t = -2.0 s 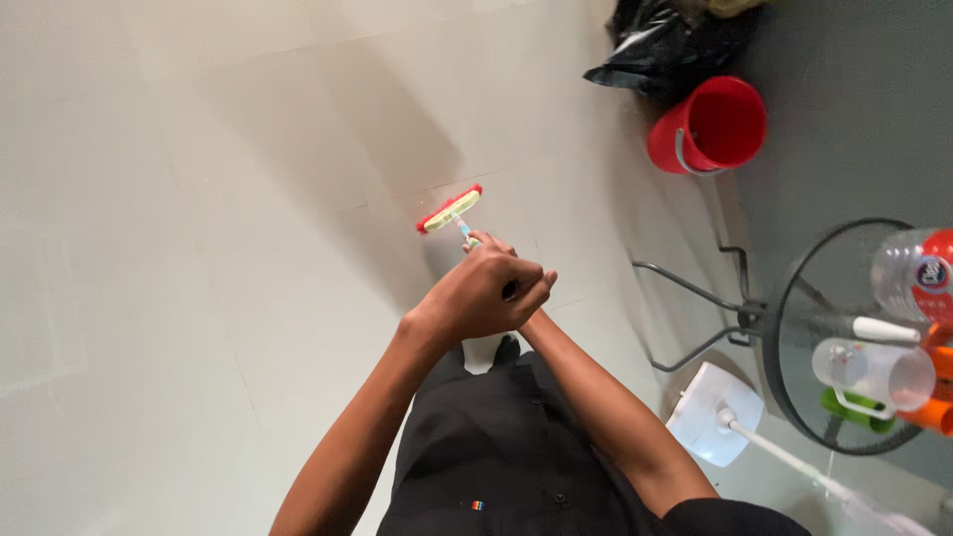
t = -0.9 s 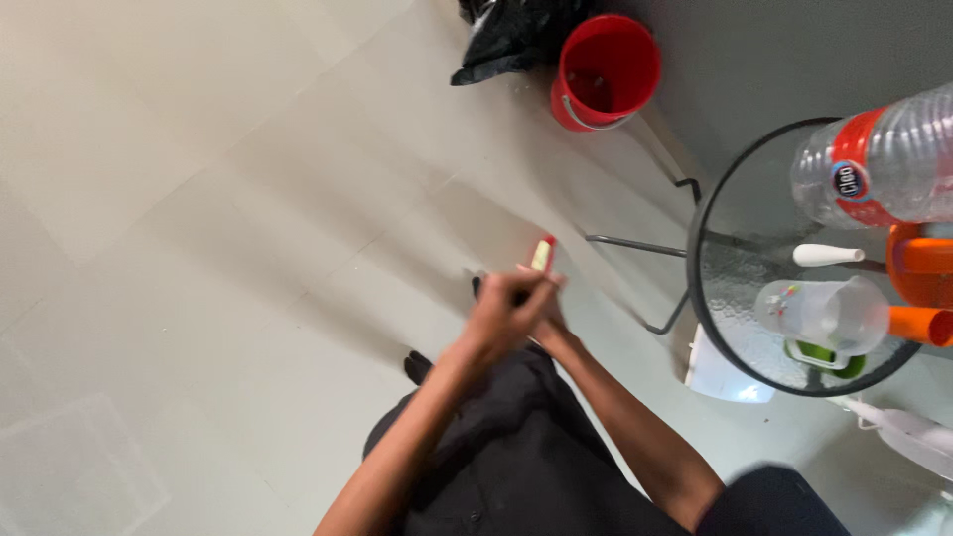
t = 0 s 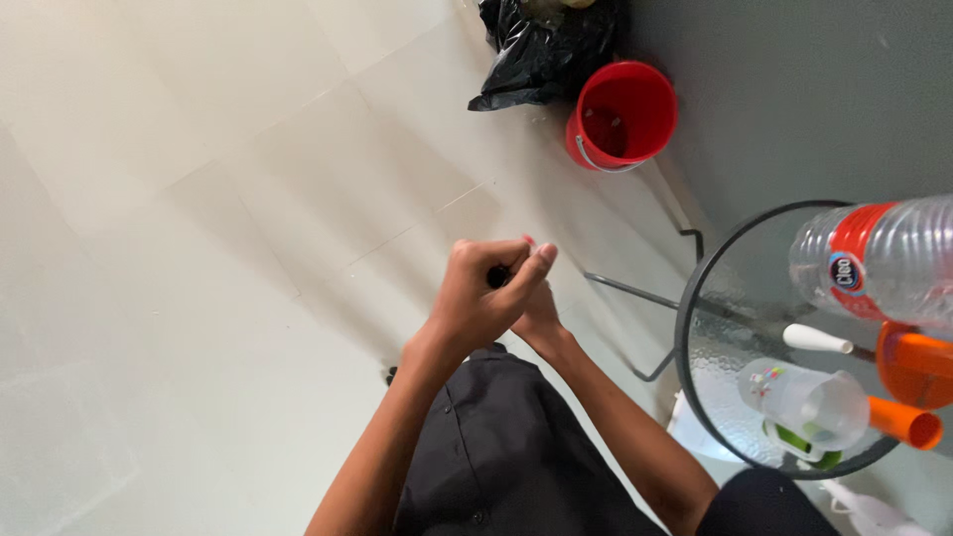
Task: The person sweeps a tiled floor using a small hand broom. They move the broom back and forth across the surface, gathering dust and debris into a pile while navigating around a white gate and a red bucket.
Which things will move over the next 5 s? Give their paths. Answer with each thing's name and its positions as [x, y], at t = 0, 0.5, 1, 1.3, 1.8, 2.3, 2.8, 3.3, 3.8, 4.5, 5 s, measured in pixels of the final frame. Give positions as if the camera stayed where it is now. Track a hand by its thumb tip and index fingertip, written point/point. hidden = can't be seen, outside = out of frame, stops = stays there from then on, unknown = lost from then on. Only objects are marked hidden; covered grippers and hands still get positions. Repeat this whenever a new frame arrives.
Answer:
red-bristled broom with patterned handle: [503, 274] [572, 251] [483, 213] [528, 205] [518, 241] [413, 244] [211, 326] [168, 392] [211, 396] [206, 317] [176, 245]
left hand: [548, 250]/[509, 289] [579, 214]/[566, 237] [561, 218]/[539, 261] [598, 204]/[558, 257] [556, 213]/[530, 254] [499, 229]/[491, 267] [245, 270]/[278, 328] [157, 388]/[168, 375] [265, 327]/[259, 337] [253, 262]/[257, 265] [220, 198]/[240, 217]
right hand: [495, 280]/[506, 277] [531, 265]/[528, 250] [473, 251]/[469, 239] [502, 242]/[516, 240] [513, 251]/[513, 250] [441, 263]/[426, 253] [316, 332]/[313, 317] [174, 376]/[159, 368] [118, 361]/[149, 363] [79, 265]/[127, 253] [83, 208]/[138, 192]

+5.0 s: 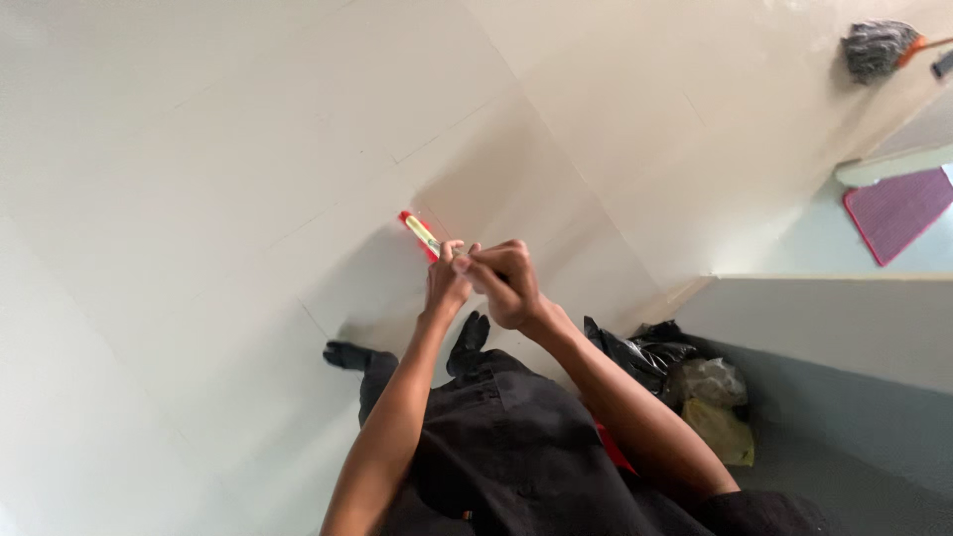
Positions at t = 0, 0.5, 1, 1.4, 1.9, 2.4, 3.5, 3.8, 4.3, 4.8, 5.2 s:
red-bristled broom with patterned handle: [432, 247] [367, 271] [395, 244] [402, 194] [341, 211] [342, 174] [374, 163] [396, 152] [408, 138] [377, 230] [402, 278]
left hand: [477, 246]/[459, 245] [423, 251]/[396, 251] [445, 239]/[422, 232] [437, 221]/[445, 221] [394, 206]/[385, 195] [397, 173]/[386, 160] [430, 154]/[420, 167] [454, 153]/[444, 164] [463, 167]/[458, 160] [439, 230]/[424, 221] [456, 264]/[435, 264]
right hand: [467, 255]/[486, 292] [460, 227]/[483, 271] [475, 217]/[487, 261] [389, 201]/[395, 236] [370, 137]/[382, 189] [389, 108]/[404, 148] [457, 70]/[480, 116] [476, 97]/[487, 143] [439, 121]/[440, 170] [457, 140]/[474, 183] [460, 207]/[475, 235]

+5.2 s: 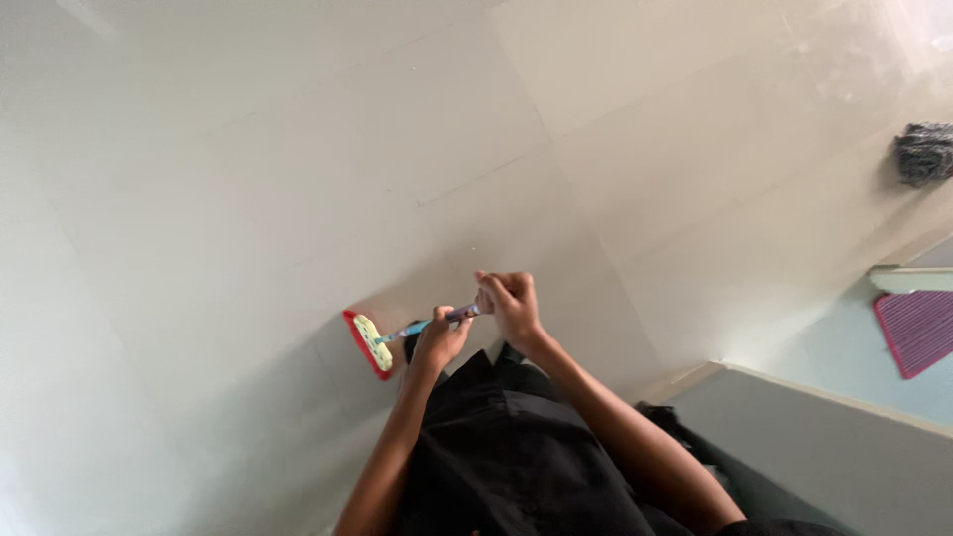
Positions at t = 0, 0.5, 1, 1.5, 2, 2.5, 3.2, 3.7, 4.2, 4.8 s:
red-bristled broom with patterned handle: [412, 329] [489, 319] [556, 271] [519, 251] [502, 253] [536, 234] [509, 231] [491, 234] [540, 230] [463, 254]
left hand: [467, 318]/[446, 312] [533, 309]/[515, 301] [585, 297]/[562, 283] [543, 281]/[538, 251] [540, 270]/[523, 251] [553, 258]/[555, 244] [529, 254]/[513, 227] [510, 266]/[513, 237] [547, 263]/[542, 244] [496, 278]/[491, 256]
right hand: [482, 276]/[493, 307] [543, 290]/[560, 324] [610, 295]/[618, 331] [639, 246]/[623, 289] [622, 236]/[609, 263] [625, 225]/[611, 264] [616, 211]/[605, 258] [579, 229]/[567, 265] [583, 251]/[565, 298] [574, 231]/[561, 274]

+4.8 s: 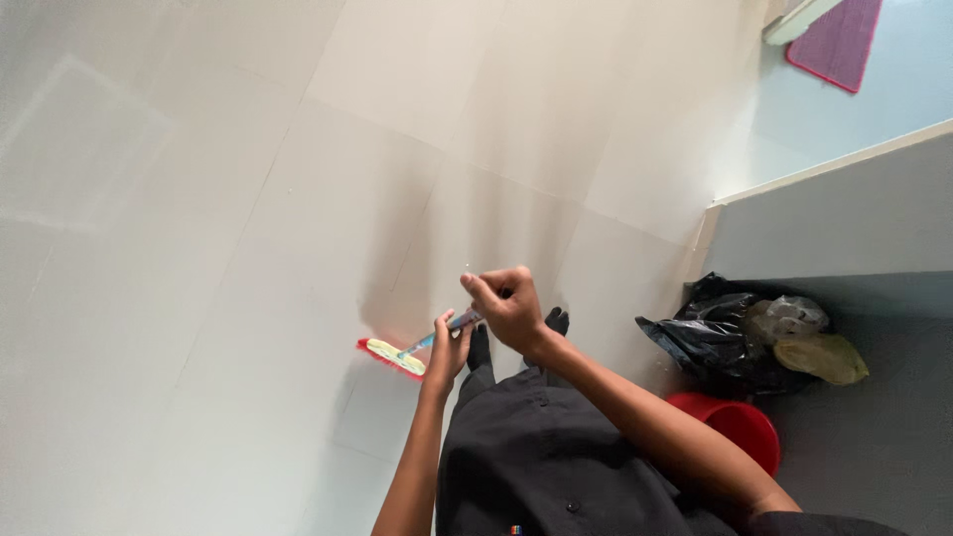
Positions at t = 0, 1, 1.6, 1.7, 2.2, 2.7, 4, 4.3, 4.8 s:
red-bristled broom with patterned handle: [421, 344] [445, 311] [450, 311] [456, 299] [455, 333] [413, 443] outside outside outside
left hand: [470, 323]/[452, 309] [491, 305]/[477, 287] [486, 300]/[479, 289] [488, 298]/[484, 293] [487, 341]/[475, 328] [458, 421]/[450, 408] outside outside outside
right hand: [466, 276]/[485, 314] [488, 271]/[511, 312] [494, 272]/[525, 304] [502, 274]/[536, 303] [489, 354]/[519, 388] [441, 526]/outside outside outside outside

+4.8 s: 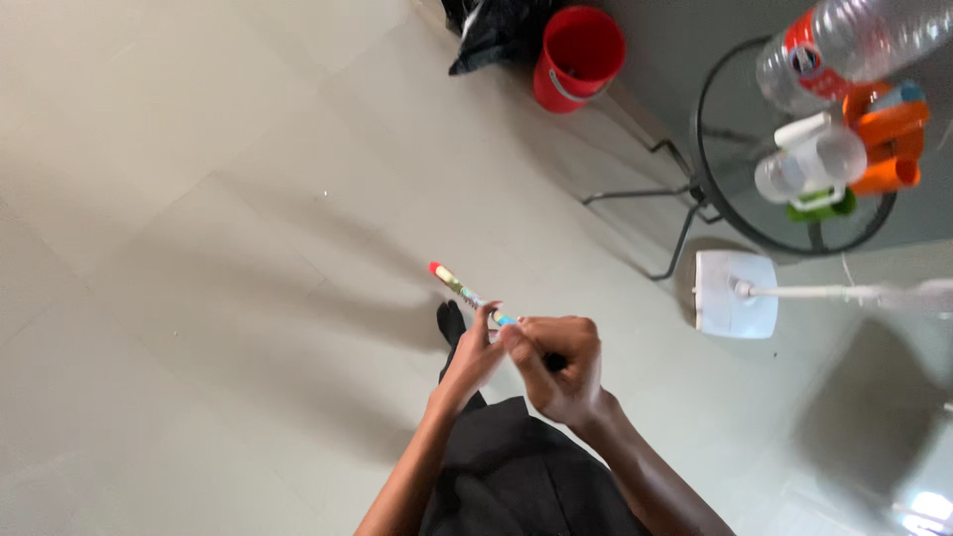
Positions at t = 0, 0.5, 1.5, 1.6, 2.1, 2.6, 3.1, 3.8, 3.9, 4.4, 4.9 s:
red-bristled broom with patterned handle: [471, 298] [442, 445] [379, 385] [351, 416] [320, 367] [156, 347] [244, 361] [202, 269] [206, 258] [228, 198] [281, 228]
left hand: [513, 331]/[499, 303] [435, 446]/[435, 424] [310, 466]/[299, 407] [323, 457]/[328, 415] [258, 355]/[249, 394] [176, 365]/[164, 408] [183, 307]/[152, 346] [190, 249]/[184, 277] [189, 234]/[190, 254] [210, 153]/[194, 197] [232, 155]/[212, 199]
right hand: [514, 329]/[539, 370] [494, 432]/[504, 489] [364, 386]/[376, 382] [370, 388]/[379, 391] [334, 364]/[336, 351] [203, 356]/[212, 345] [280, 358]/[291, 352] [219, 275]/[228, 279] [212, 265]/[220, 265] [234, 224]/[253, 232] [303, 243]/[309, 242]

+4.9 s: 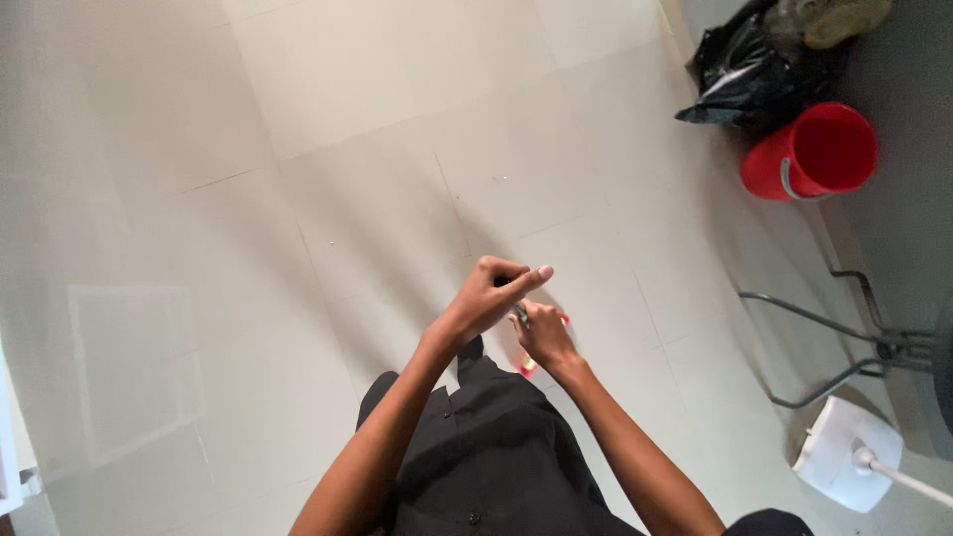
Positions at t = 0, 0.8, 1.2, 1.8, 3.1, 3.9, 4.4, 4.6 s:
red-bristled broom with patterned handle: [524, 319] [410, 180] [462, 236] [417, 209] [328, 277] [333, 296] [325, 236] [320, 196]
left hand: [549, 270]/[505, 301] [494, 186]/[465, 221] [482, 163]/[444, 204] [437, 188]/[401, 217] [357, 284]/[351, 272] [369, 299]/[358, 306] [384, 230]/[362, 232] [381, 198]/[368, 208]
right hand: [513, 315]/[517, 314] [429, 215]/[427, 212] [464, 242]/[469, 245] [416, 219]/[420, 233] [272, 297]/[277, 293] [289, 228]/[321, 243] [309, 184]/[342, 206] [300, 156]/[320, 181]

